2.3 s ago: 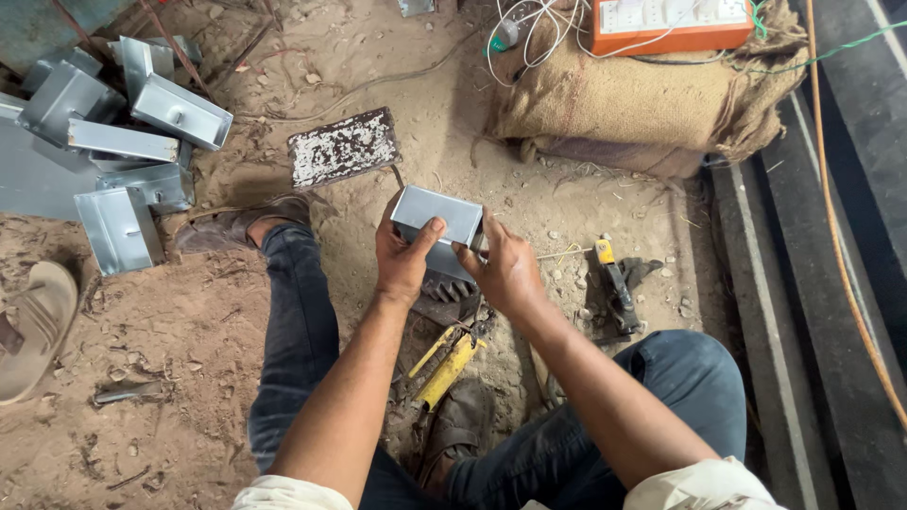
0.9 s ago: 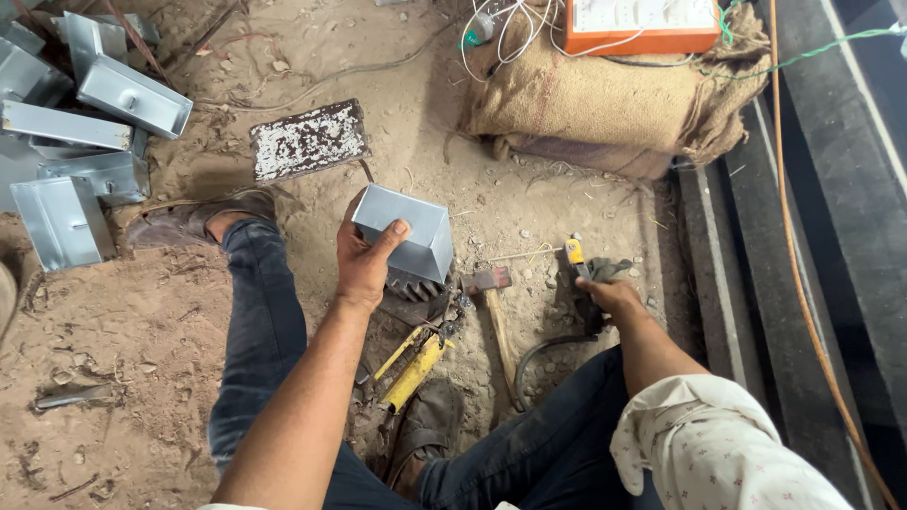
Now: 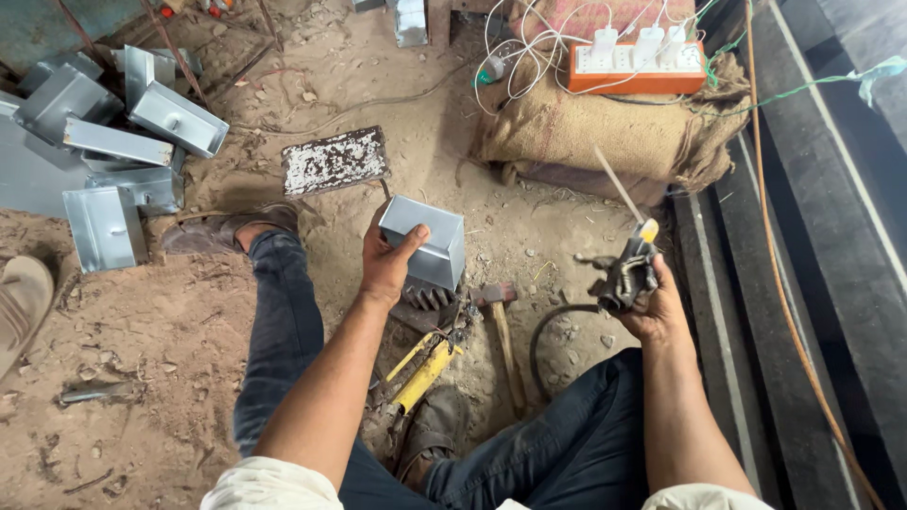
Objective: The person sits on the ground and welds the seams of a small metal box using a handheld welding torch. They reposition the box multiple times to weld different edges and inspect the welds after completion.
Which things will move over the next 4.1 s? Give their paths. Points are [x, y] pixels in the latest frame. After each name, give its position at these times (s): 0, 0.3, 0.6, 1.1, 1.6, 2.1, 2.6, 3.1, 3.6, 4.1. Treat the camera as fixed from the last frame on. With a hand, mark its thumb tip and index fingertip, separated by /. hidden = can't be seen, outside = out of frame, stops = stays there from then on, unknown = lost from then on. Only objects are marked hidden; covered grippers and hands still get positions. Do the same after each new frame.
yellow welding electrode holder with glove wrap: [633, 265] [646, 286] [601, 339] [582, 372] [582, 374] [584, 374] [584, 373] [592, 372] [587, 367] [545, 351]
right hand: [660, 251]/[633, 255] [648, 271]/[629, 268] [554, 378]/[583, 331] [529, 424]/[562, 374] [531, 426]/[568, 369] [532, 424]/[567, 367] [533, 424]/[565, 363] [540, 421]/[572, 365] [536, 421]/[561, 358] [509, 393]/[544, 360]

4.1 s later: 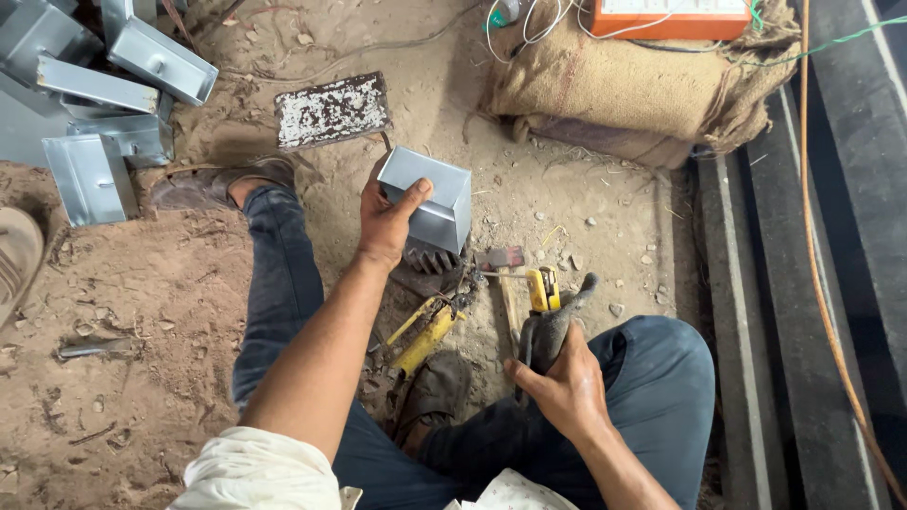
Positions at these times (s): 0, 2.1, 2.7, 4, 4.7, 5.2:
small galvanized metal box: [428, 198] [464, 176] [438, 187] [465, 179] [458, 176] [430, 201]
yellow welding electrode holder with glove wrap: [546, 317] [564, 291] [548, 316] [570, 302] [564, 310] [534, 328]
left hand: [426, 180]/[411, 155] [462, 166]/[439, 127] [429, 174]/[414, 141] [461, 177]/[448, 151] [447, 177]/[431, 141] [419, 187]/[406, 152]
right hand: [507, 360]/[545, 326] [493, 361]/[521, 322] [522, 367]/[570, 313] [447, 385]/[470, 324] [483, 374]/[500, 333] [510, 374]/[550, 308]

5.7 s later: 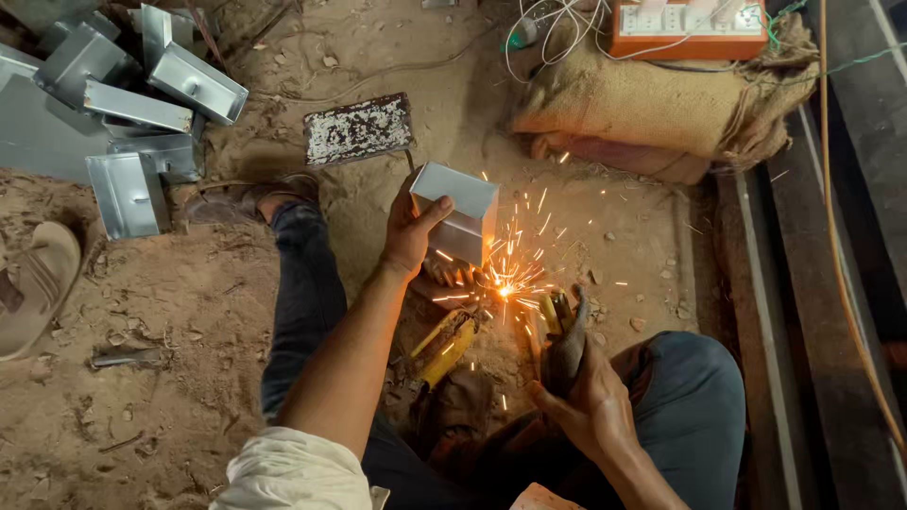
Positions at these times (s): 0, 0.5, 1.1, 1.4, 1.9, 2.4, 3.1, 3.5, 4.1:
yellow welding electrode holder with glove wrap: [561, 339] [637, 339] [618, 340] [613, 338] [616, 338] [623, 341] [611, 341] [629, 332] [607, 345]
right hand: [533, 385]/[574, 328] [578, 389]/[620, 337] [562, 393]/[601, 336] [557, 392]/[596, 332] [560, 390]/[600, 333] [558, 391]/[594, 350] [557, 391]/[597, 338] [573, 390]/[599, 336] [551, 395]/[592, 350]

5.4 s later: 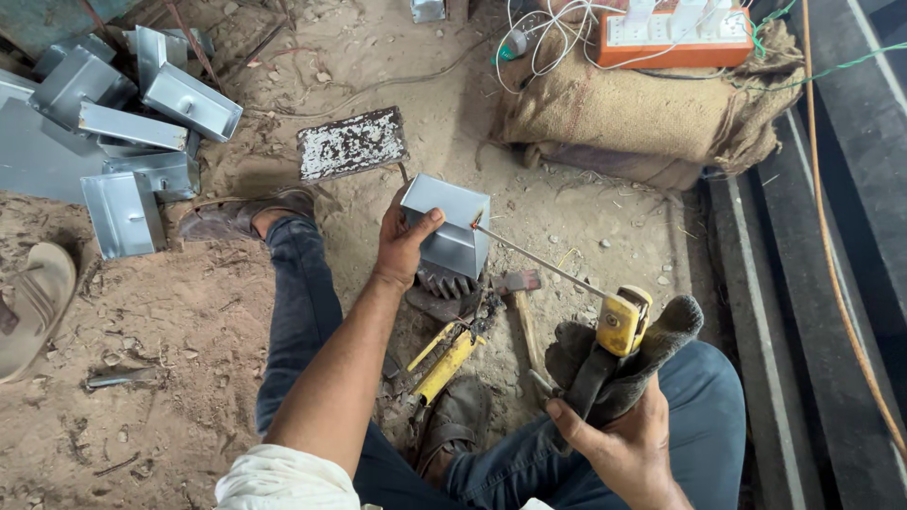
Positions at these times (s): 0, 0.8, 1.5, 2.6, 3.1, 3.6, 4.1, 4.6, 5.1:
yellow welding electrode holder with glove wrap: [609, 348] [605, 353] [630, 354] [616, 353] [613, 352] [632, 348] [622, 333] [615, 330] [602, 323]
left hand: [440, 213]/[427, 182] [435, 213]/[424, 181] [439, 213]/[431, 188] [440, 213]/[427, 183] [440, 215]/[424, 180] [438, 214]/[427, 184] [437, 215]/[425, 185] [420, 231]/[417, 225] [416, 226]/[408, 238]
right hand: [557, 405]/[591, 350] [553, 406]/[593, 356] [569, 402]/[607, 346] [559, 408]/[596, 357] [558, 408]/[591, 365] [570, 398]/[609, 339] [564, 386]/[605, 332] [559, 380]/[598, 330] [549, 375]/[587, 325]

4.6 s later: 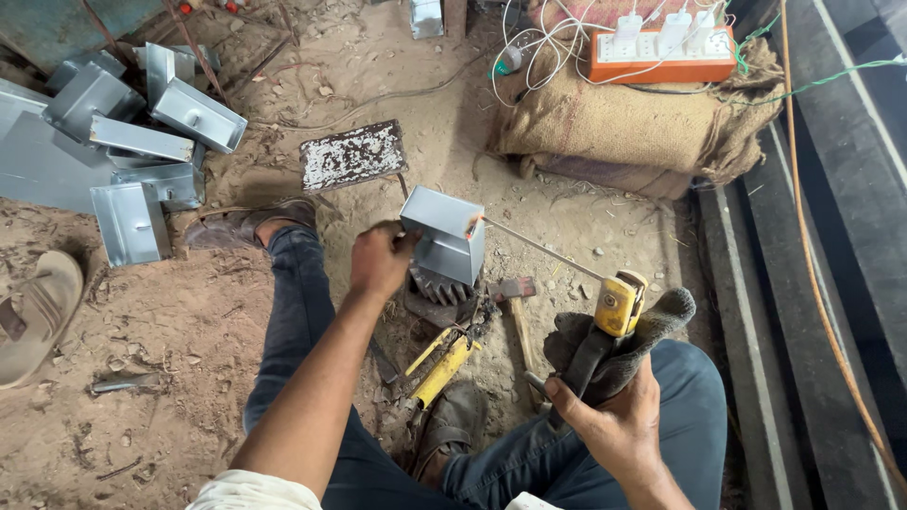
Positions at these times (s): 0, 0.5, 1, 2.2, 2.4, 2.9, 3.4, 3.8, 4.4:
yellow welding electrode holder with glove wrap: [605, 333] [593, 327] [605, 332] [619, 327] [607, 326] [592, 314] [596, 315] [592, 316] [598, 322]
left hand: [417, 237]/[414, 231] [412, 232]/[405, 244] [412, 236]/[410, 234] [410, 232]/[403, 241] [409, 233]/[402, 243] [406, 236]/[403, 241] [406, 238]/[401, 243] [407, 237]/[403, 238] [408, 237]/[399, 249]
right hand: [551, 382]/[589, 334] [541, 377]/[578, 329] [547, 378]/[582, 333] [555, 369]/[591, 325] [550, 371]/[586, 323] [536, 364]/[575, 319] [540, 364]/[574, 321] stops

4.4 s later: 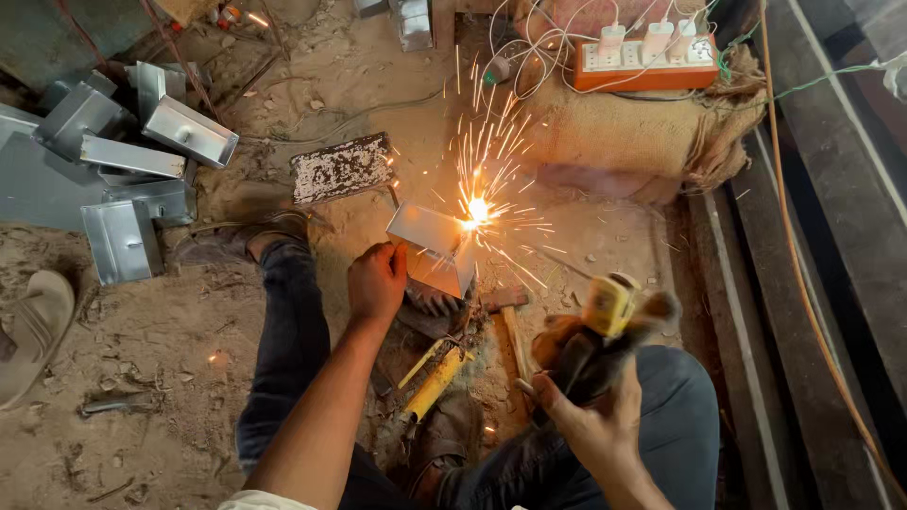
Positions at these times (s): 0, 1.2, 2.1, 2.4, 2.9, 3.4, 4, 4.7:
small galvanized metal box: [432, 249] [432, 247] [423, 232] [415, 271] [436, 275] [437, 269] stops
yellow welding electrode holder with glove wrap: [594, 333] [595, 329] [614, 347] [613, 353] [613, 360] [604, 362] [591, 358] [600, 356]
left hand: [404, 248]/[396, 260] [404, 253]/[406, 252] [390, 228]/[384, 235] [419, 280]/[415, 284] [422, 286]/[434, 243] [431, 278]/[431, 235] [427, 280]/[431, 241] [423, 284]/[426, 242]
right hand: [542, 376]/[574, 329] [545, 380]/[579, 339] [565, 374]/[599, 353] [566, 380]/[599, 355] [565, 403]/[594, 362] [558, 402]/[589, 361] [549, 403]/[577, 364] [555, 400]/[584, 361]

